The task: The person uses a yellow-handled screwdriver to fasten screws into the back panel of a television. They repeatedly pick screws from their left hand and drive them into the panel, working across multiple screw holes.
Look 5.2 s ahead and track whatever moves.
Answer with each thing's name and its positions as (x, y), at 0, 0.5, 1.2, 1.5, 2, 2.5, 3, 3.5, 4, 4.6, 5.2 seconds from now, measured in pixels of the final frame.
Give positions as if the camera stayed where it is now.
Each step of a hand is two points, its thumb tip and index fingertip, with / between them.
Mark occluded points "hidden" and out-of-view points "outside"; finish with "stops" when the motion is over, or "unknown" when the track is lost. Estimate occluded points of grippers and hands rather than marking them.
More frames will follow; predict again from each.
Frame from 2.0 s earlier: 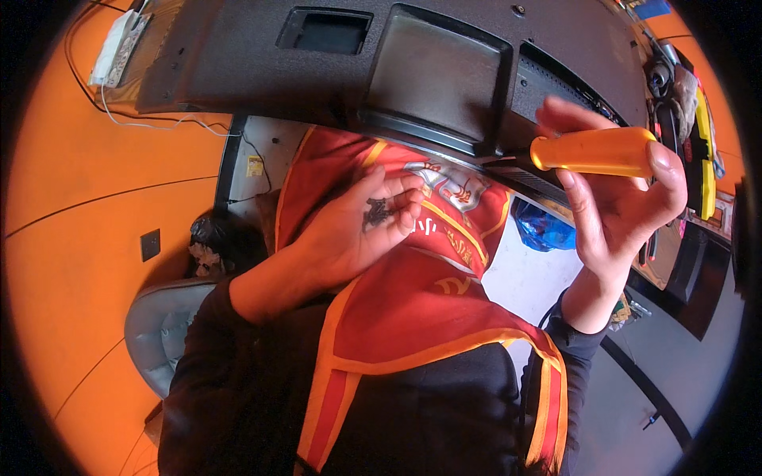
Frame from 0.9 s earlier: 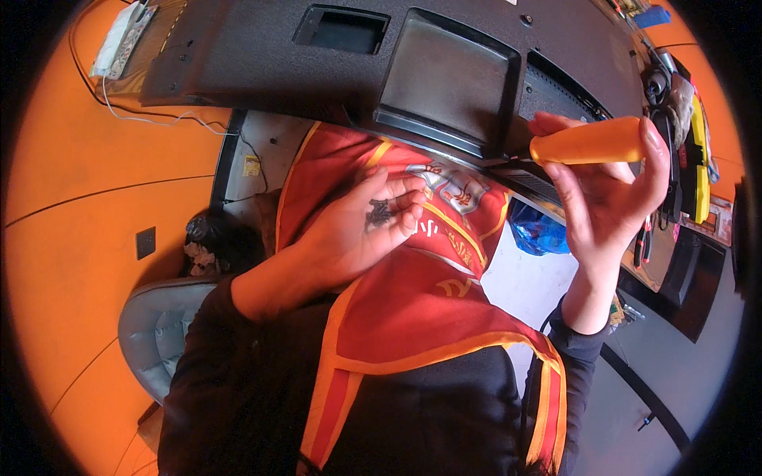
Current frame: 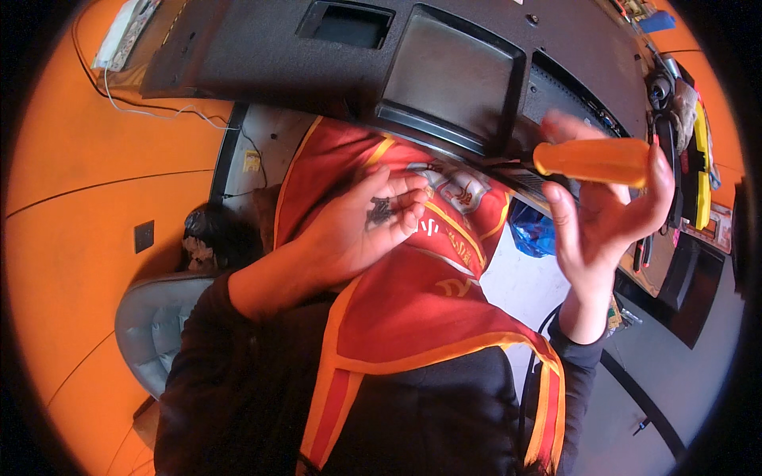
yellow-handled screwdriver: (570, 159) (577, 163) (574, 176) (571, 183) (594, 268) (589, 266) (591, 251) (600, 250) (601, 262) (559, 266) (411, 253)
handful of small black screws: (380, 211) (377, 206) (377, 205) (376, 205) (424, 219) (429, 222) (427, 223) (420, 224) (414, 224) (390, 222) (370, 183)
small black screw: hidden hidden hidden hidden hidden hidden (454, 206) (460, 192) (456, 190) (418, 179) (360, 128)
left hand: (386, 165)/(417, 181) (383, 161)/(412, 177) (382, 160)/(410, 175) (378, 156)/(419, 172) (424, 151)/(492, 181) (426, 151)/(500, 179) (438, 161)/(496, 182) (449, 185)/(484, 177) (438, 175)/(479, 180) (410, 171)/(452, 176) (365, 133)/(400, 132)
right hand: (540, 182)/(645, 154) (540, 170)/(653, 163) (544, 180)/(649, 179) (543, 189)/(644, 188) (578, 307)/(690, 306) (581, 297)/(696, 312) (582, 281)/(690, 288) (600, 275)/(697, 291) (594, 291)/(693, 325) (515, 302)/(641, 291) (432, 400)/(397, 250)

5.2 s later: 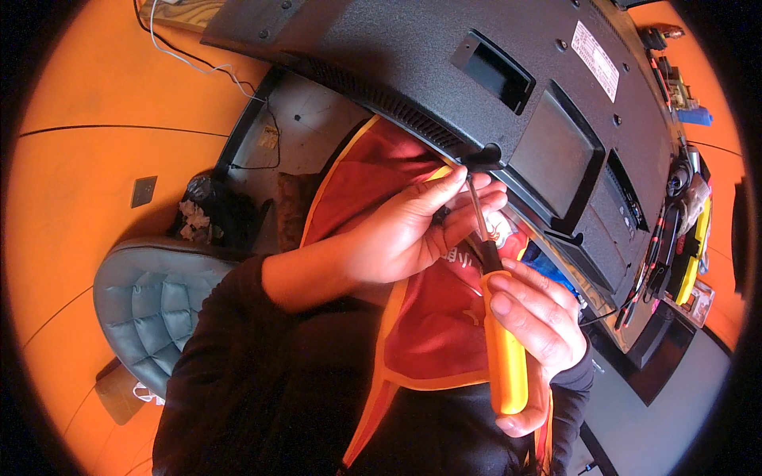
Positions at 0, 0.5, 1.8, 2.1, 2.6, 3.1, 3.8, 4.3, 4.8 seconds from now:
yellow-handled screwdriver: (499, 303) (487, 296) (500, 254) (520, 190) (538, 153) (553, 144) (553, 154) (551, 151) (545, 148)
left hand: (449, 167)/(478, 175) (443, 161)/(473, 173) (439, 165)/(461, 176) (435, 164)/(460, 167) (438, 165)/(461, 170) (437, 169)/(456, 174) stops
right hand: (487, 420)/(496, 302) (472, 401)/(482, 292) (503, 359)/(496, 217) (503, 224)/(546, 178) (510, 170)/(578, 121) (530, 158)/(637, 124) (530, 161)/(638, 136) (528, 171)/(638, 141) (530, 158)/(611, 100)

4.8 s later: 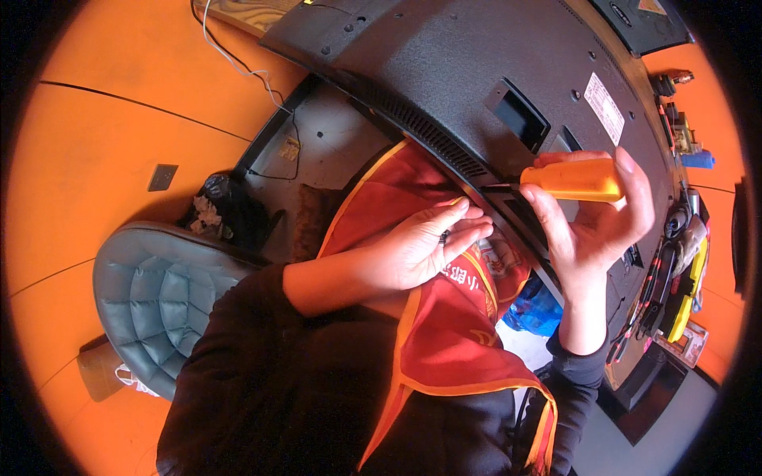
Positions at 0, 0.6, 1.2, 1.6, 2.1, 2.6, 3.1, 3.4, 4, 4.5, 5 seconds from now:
yellow-handled screwdriver: (555, 181) (557, 173) (553, 169) (561, 186) (558, 175) (557, 177) (559, 178) (556, 183) (554, 169) (556, 172) (652, 255)
handful of small black screws: (444, 237) (444, 238) (445, 239) (445, 238) (442, 239) (443, 241) (444, 242) (444, 241) (443, 243) (444, 241) (442, 257)
left hand: (457, 201)/(471, 206) (456, 203)/(471, 209) (458, 202)/(471, 210) (457, 204)/(471, 210) (457, 205)/(469, 210) (458, 205)/(468, 214) (455, 204)/(472, 210) (456, 206)/(472, 211) (457, 208)/(470, 215) (458, 207)/(470, 214) (461, 220)/(486, 245)
right hand: (542, 190)/(609, 143) (538, 186)/(618, 137) (522, 195)/(595, 136) (545, 200)/(619, 165) (531, 195)/(600, 139) (537, 195)/(605, 142) (539, 194)/(606, 141) (532, 204)/(597, 146) (539, 186)/(595, 126) (544, 190)/(588, 133) (655, 266)/(721, 272)

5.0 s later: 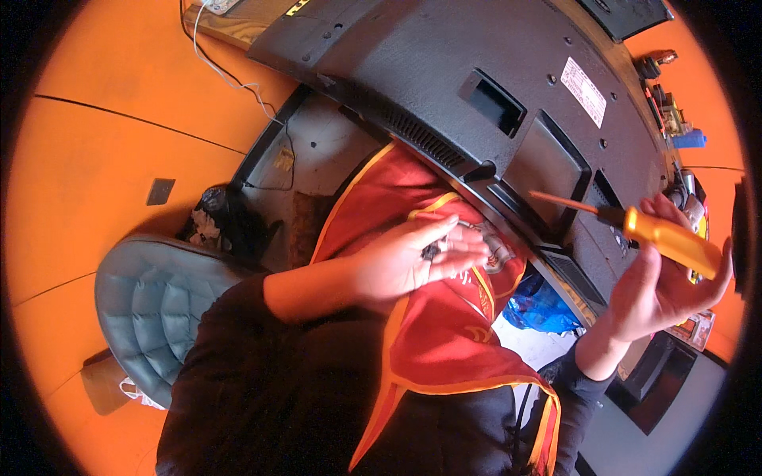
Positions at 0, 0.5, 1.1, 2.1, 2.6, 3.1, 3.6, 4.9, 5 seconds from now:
yellow-handled screwdriver: (643, 227) (662, 263) (656, 330) (627, 354) (610, 378) (622, 385) (639, 309) (620, 366) (618, 364)
handful of small black screws: (431, 251) (472, 158) (569, 79) (621, 146) (630, 155) (628, 157) (630, 164) (624, 153) (625, 154)
left hand: (447, 213)/(475, 237) (518, 119)/(534, 150) (587, 69)/(586, 79) (635, 142)/(625, 145) (643, 147)/(643, 154) (638, 149)/(637, 155) (639, 155)/(637, 161) (636, 144)/(634, 151) (636, 145)/(634, 152)
right hand: (647, 238)/(720, 235) (680, 270)/(704, 261) (663, 343)/(668, 336) (634, 366)/(631, 381) (619, 389)/(616, 404) (621, 384)/(627, 371) (633, 297)/(626, 301) (621, 358)/(619, 357) (620, 358)/(617, 356)

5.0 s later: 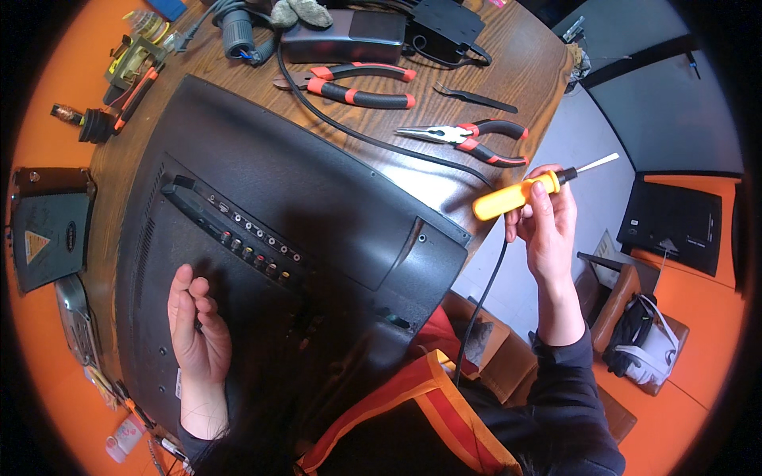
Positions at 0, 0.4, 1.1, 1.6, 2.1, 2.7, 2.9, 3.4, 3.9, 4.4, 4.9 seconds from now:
yellow-handled screwdriver: (543, 184) (532, 190) (538, 185) (530, 162) (288, 141) (272, 336) (269, 347) (269, 333) (244, 259) (241, 270) (283, 185)
handful of small black screws: (198, 325) (197, 325) (202, 323) (210, 317) (207, 305) (216, 310) (215, 310) (215, 310) (219, 310) (221, 306) (214, 300)
small black screw: hidden hidden hidden hidden hidden hidden hidden (191, 282) (197, 280) (193, 286) (221, 269)
left hand: (173, 295)/(180, 262) (172, 294)/(179, 263) (179, 295)/(187, 264) (191, 289)/(210, 248) (183, 280)/(207, 230) (187, 277)/(205, 229) (181, 276)/(203, 228) (180, 274)/(204, 228) (186, 273)/(206, 225) (185, 270)/(213, 226) (174, 267)/(210, 224)
right hand: (534, 185)/(529, 175) (515, 191)/(519, 183) (532, 181)/(527, 172) (546, 174)/(551, 127) (284, 216)/(280, 67) (279, 386)/(292, 303) (287, 397)/(283, 336) (283, 378)/(281, 321) (232, 305)/(258, 168) (224, 319)/(356, 112) (272, 208)/outside

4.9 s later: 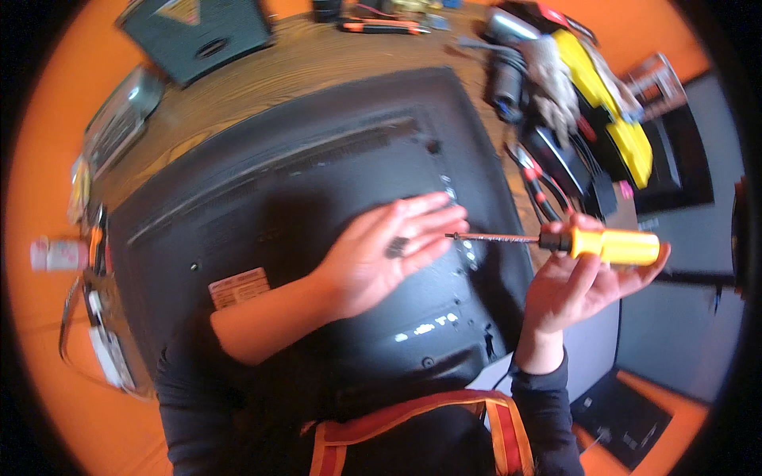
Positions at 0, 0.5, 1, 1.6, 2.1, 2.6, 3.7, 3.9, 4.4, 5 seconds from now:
yellow-handled screwdriver: (579, 243) (618, 343) (592, 325) (582, 314) (586, 301) stops
handful of small black screws: (396, 246) (371, 238) (365, 235) (377, 240) (392, 238) hidden (393, 241) (394, 240) (394, 239) hidden
small black screw: (450, 236) (559, 319) (546, 310) hidden hidden hidden hidden hidden hidden hidden
left hand: (404, 195)/(441, 195) (371, 187)/(412, 180) (363, 186)/(406, 177) (386, 192)/(420, 188) (406, 195)/(444, 194) unknown
right hand: (604, 258)/(661, 241) (628, 351)/(660, 353) (582, 327)/(639, 332) (570, 320)/(630, 315) (579, 306)/(636, 292) (577, 304)/(633, 291) (578, 307)/(639, 293) (581, 306)/(635, 287) (585, 306)/(633, 294) (573, 312)/(636, 297)

